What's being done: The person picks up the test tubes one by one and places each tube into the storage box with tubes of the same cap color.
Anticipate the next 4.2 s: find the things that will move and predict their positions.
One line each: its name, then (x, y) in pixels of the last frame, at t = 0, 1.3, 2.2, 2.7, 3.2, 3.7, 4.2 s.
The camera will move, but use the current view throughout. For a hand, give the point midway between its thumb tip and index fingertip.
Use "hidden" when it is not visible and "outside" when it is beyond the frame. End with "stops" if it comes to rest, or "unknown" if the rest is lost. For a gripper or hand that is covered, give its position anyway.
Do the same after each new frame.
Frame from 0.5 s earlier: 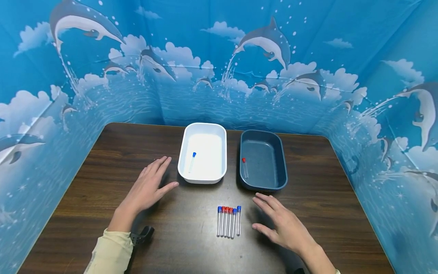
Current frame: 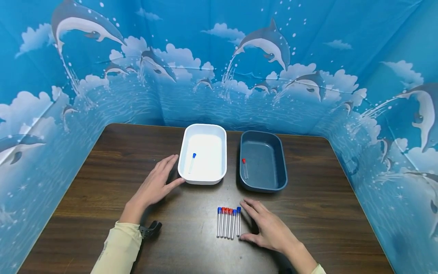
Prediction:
clear test tube with blue cap: (238, 222) (239, 223) (241, 220) (240, 212) (240, 206) (236, 198) (232, 190)
right hand: (235, 219) (230, 222) (232, 219) (231, 210) (231, 204) (228, 196) (224, 189)

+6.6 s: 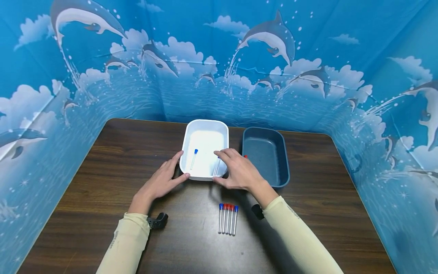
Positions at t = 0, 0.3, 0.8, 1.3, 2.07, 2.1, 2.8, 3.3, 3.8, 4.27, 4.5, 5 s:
clear test tube with blue cap: (216, 167) (215, 166) (212, 164) (211, 162) (208, 161) (208, 161) (205, 162) (202, 162) (201, 162) stops
right hand: (208, 166) (207, 165) (205, 163) (204, 161) (200, 160) (200, 160) (196, 161) (194, 161) (192, 160) stops

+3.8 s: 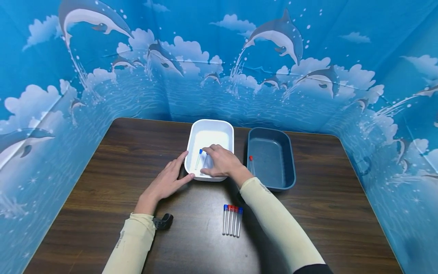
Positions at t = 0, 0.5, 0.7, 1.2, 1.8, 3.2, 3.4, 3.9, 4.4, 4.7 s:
right hand: (196, 160) (195, 160) (194, 160) (194, 161) (194, 161) (195, 159) (197, 157) (199, 157) (206, 159) (211, 164)

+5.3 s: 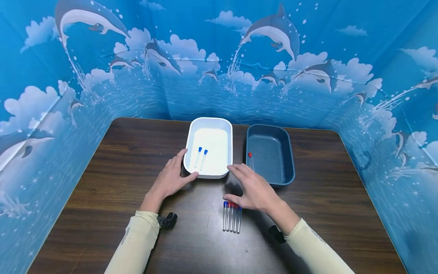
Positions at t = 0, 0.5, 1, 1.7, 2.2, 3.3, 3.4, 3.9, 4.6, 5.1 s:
clear test tube with blue cap: (240, 218) (240, 218) (240, 218) (240, 218) (240, 218) (241, 218) (241, 218) (243, 211) (237, 189) (230, 173)
right hand: (221, 182) (227, 198) (230, 211) (230, 216) (230, 217) (232, 217) (232, 217) (236, 209) (229, 187) (223, 171)

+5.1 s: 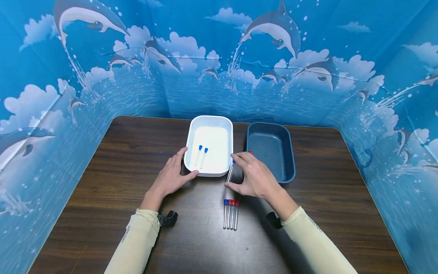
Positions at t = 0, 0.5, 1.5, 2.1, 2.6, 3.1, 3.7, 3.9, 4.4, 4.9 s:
clear test tube with blue cap: (230, 171) (225, 162) (218, 158) (214, 157) (211, 157) (209, 158) (209, 158) stops
right hand: (223, 170) (218, 162) (210, 156) (206, 156) (203, 157) (201, 157) (201, 157) stops

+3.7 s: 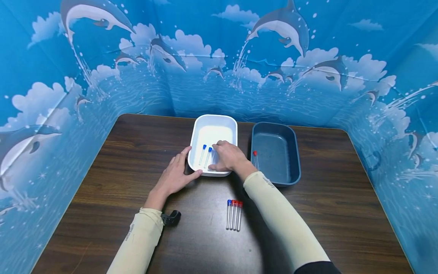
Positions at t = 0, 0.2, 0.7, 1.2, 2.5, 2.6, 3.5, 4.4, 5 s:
right hand: (205, 157) (205, 157) (203, 158) (203, 159) (202, 158) (202, 158) (205, 156) (213, 160) (224, 176)

